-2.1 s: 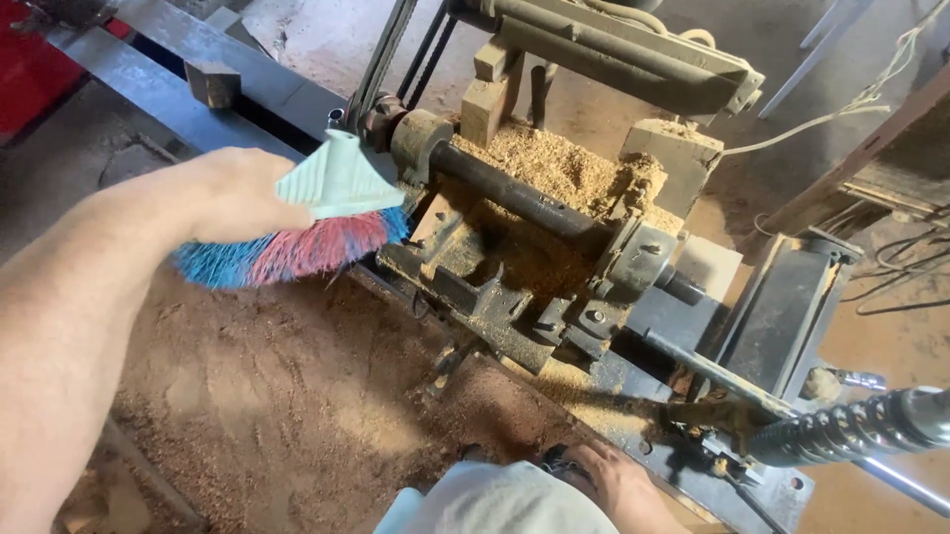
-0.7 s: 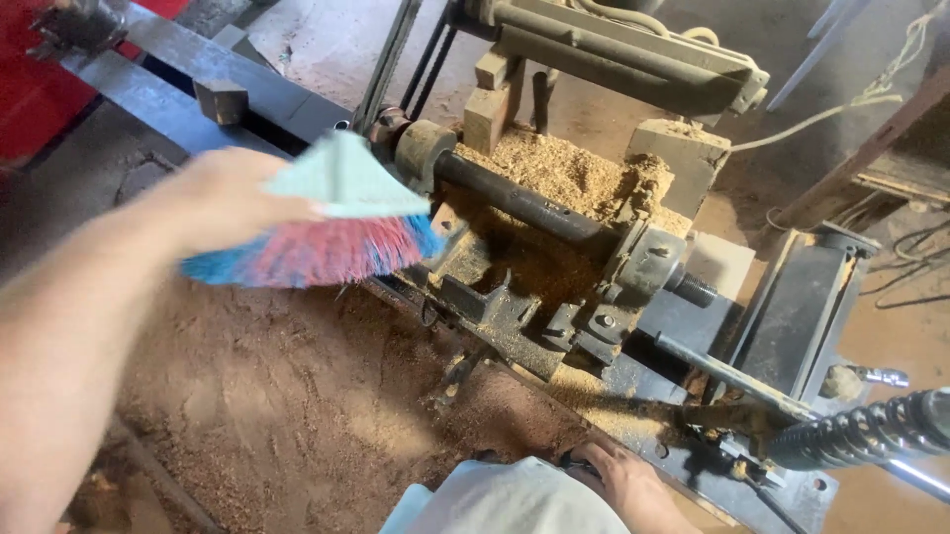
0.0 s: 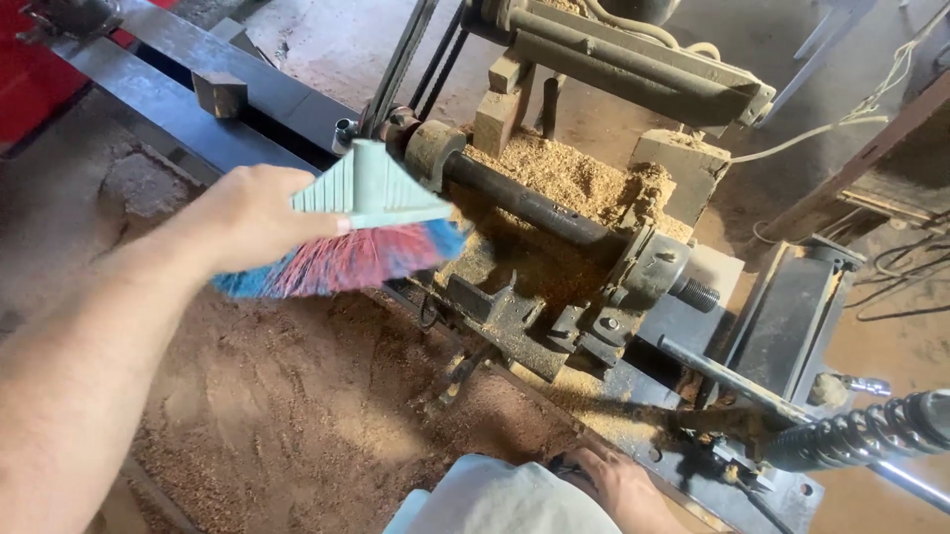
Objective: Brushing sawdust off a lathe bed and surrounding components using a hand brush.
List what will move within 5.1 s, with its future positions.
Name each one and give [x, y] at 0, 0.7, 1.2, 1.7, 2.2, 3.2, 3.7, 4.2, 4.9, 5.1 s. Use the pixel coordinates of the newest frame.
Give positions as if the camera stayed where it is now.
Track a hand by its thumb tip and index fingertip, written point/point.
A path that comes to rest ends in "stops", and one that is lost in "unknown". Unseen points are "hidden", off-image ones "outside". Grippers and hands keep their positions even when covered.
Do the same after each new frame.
mint green brush with pink and blue bristles: [350, 220] [332, 221] [360, 264] [366, 262] [364, 248] [437, 277] [426, 259] [329, 401] [359, 424] [361, 428]
left hand: [344, 225]/[322, 225] [324, 236]/[305, 242] [365, 271]/[337, 264] [361, 280]/[346, 277] [356, 266]/[340, 252] [420, 313]/[416, 283] [410, 302]/[407, 259] [318, 438]/[317, 390] [356, 487]/[344, 448] [356, 486]/[335, 447]
right hand: [595, 480]/[569, 453] [568, 483]/[567, 455] [584, 486]/[576, 460] [572, 481]/[568, 461] [567, 480]/[567, 462] [572, 486]/[559, 462] [564, 472]/[565, 449] [551, 478]/[549, 458] [364, 486]/[365, 409] [376, 461]/[375, 402]

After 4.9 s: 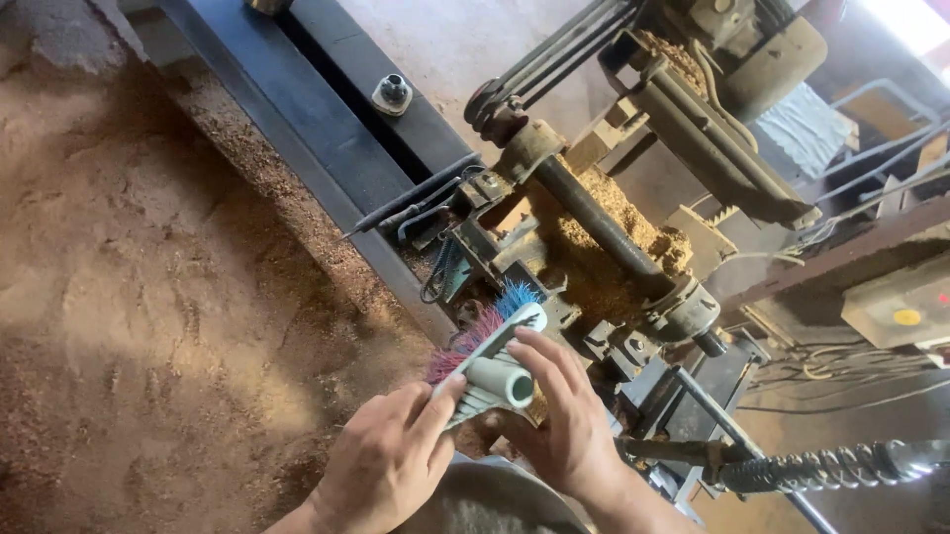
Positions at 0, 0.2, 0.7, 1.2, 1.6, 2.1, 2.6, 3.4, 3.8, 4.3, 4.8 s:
mint green brush with pink and blue bristles: [484, 360] [477, 365] [521, 258] [547, 247] [535, 239] [503, 358] [553, 243] [614, 243] [597, 237] [618, 309] [570, 302]
left hand: [445, 421]/[459, 380] [452, 419]/[457, 376] [439, 409]/[423, 361] [427, 447]/[435, 423] [429, 451]/[444, 426] [425, 428]/[415, 422] [552, 260]/[520, 248] [623, 252]/[580, 248] [578, 254]/[560, 229] [597, 319]/[592, 297] [548, 330]/[539, 292]
right hand: [490, 418]/[515, 346] [484, 399]/[497, 345] [549, 265]/[565, 239] [578, 261]/[571, 237] [574, 242]/[565, 233] [511, 375]/[515, 343] [609, 413]/[646, 369] [606, 464]/[612, 440] [595, 465]/[598, 443] [573, 473]/[576, 458] [572, 500]/[571, 486]

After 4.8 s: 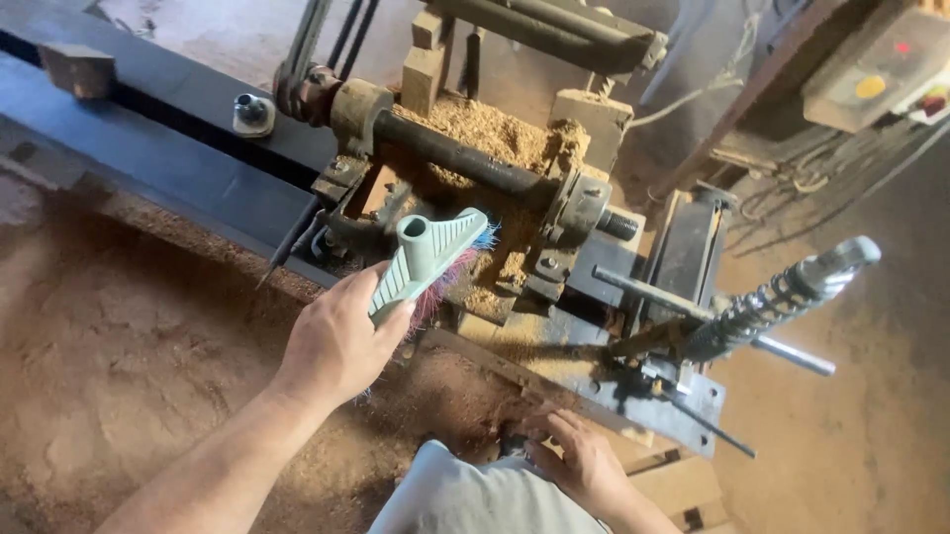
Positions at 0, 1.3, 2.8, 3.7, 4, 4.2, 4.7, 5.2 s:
mint green brush with pink and blue bristles: [423, 267] [383, 305] [416, 517] [595, 378] [539, 352] [502, 390] [512, 365] [513, 374]
left hand: [406, 307]/[391, 271] [389, 320]/[386, 338] [424, 526]/outside [440, 476]/[442, 453] outside/[402, 531] outside/[377, 517] outside outside
right hand: [529, 444]/[526, 431] [596, 411]/[585, 398] [594, 402]/[585, 388] [594, 422]/[610, 386] [555, 410]/[558, 370] [523, 431]/[520, 389] [526, 393]/[526, 374] [525, 395]/[532, 403]

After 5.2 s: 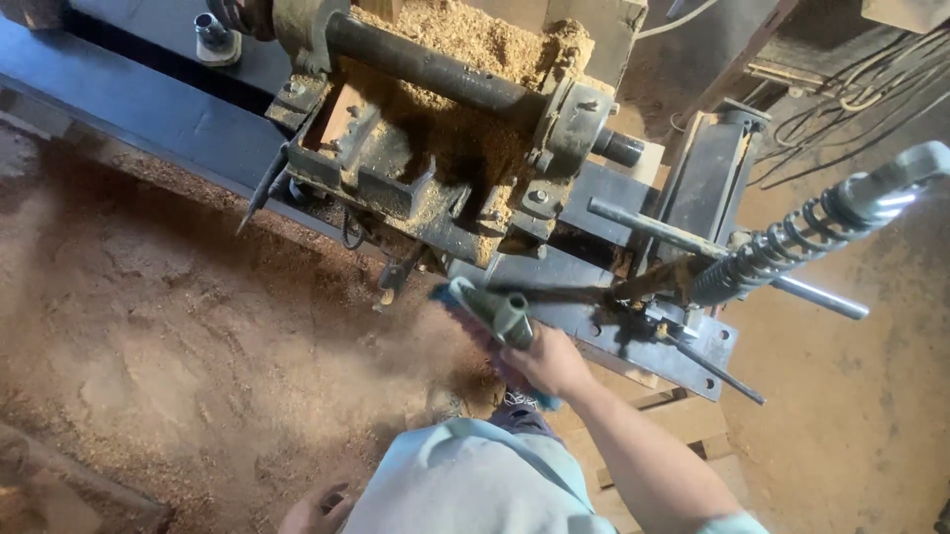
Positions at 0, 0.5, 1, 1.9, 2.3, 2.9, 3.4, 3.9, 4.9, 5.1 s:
mint green brush with pink and blue bristles: [497, 322] [513, 325] [550, 290] [529, 294] [462, 350] [398, 298] [345, 288] [350, 447] [368, 225] [465, 217]
left hand: [352, 499]/[348, 487] [346, 508]/[343, 499] [339, 502]/[335, 495] [342, 497]/[339, 488] [341, 463]/[339, 443] [363, 477]/[364, 462] [348, 468]/[350, 451] [313, 485]/[290, 412] [365, 250]/[340, 232] [470, 251]/[454, 221]
right hand: [509, 344]/[518, 352] [525, 349]/[538, 351] [542, 321]/[546, 329] [515, 326]/[538, 322] [494, 385]/[489, 350] [448, 342]/[461, 316] [389, 333]/[371, 285] [383, 443]/[350, 424] [575, 398]/[567, 371] [585, 388]/[566, 366]

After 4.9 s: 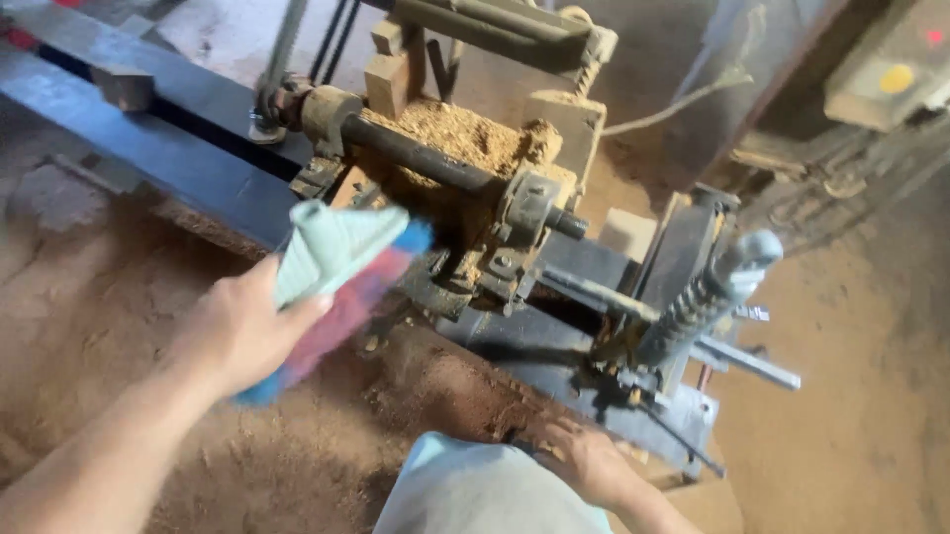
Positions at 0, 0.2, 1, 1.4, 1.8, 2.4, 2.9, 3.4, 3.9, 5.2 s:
mint green brush with pink and blue bristles: [335, 282] [415, 280] [429, 259] [403, 296] [429, 316] [403, 345] [264, 308] [374, 319] [428, 279] [388, 280]
left hand: [328, 301]/[316, 287] [412, 306]/[410, 283] [424, 269]/[425, 275] [397, 325]/[393, 336] [423, 351]/[410, 372] [404, 385]/[387, 383] [289, 356]/[247, 335] [372, 352]/[357, 321] [439, 336]/[420, 349] [392, 314]/[380, 301]
right hand: [535, 456]/[532, 429] [543, 446]/[528, 424] [567, 422]/[541, 403] [576, 414]/[550, 392] [569, 412]/[547, 390] [572, 416]/[553, 391] [584, 413]/[578, 395] [575, 429]/[559, 406] [571, 429]/[561, 405] [574, 411]/[559, 398]

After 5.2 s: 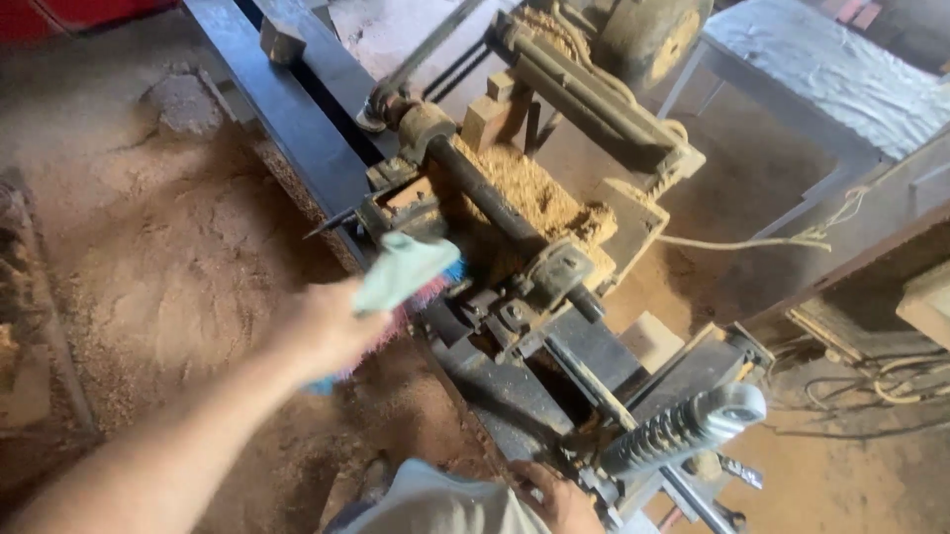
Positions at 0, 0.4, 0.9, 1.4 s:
mint green brush with pink and blue bristles: [398, 285] [392, 291] [326, 245] [387, 394]
left hand: [386, 316]/[383, 300] [376, 325]/[359, 313] [318, 288]/[308, 263] [342, 420]/[351, 385]
right hand: [514, 488]/[506, 469] [529, 500]/[520, 469] [514, 493]/[509, 471] [448, 457]/[453, 435]

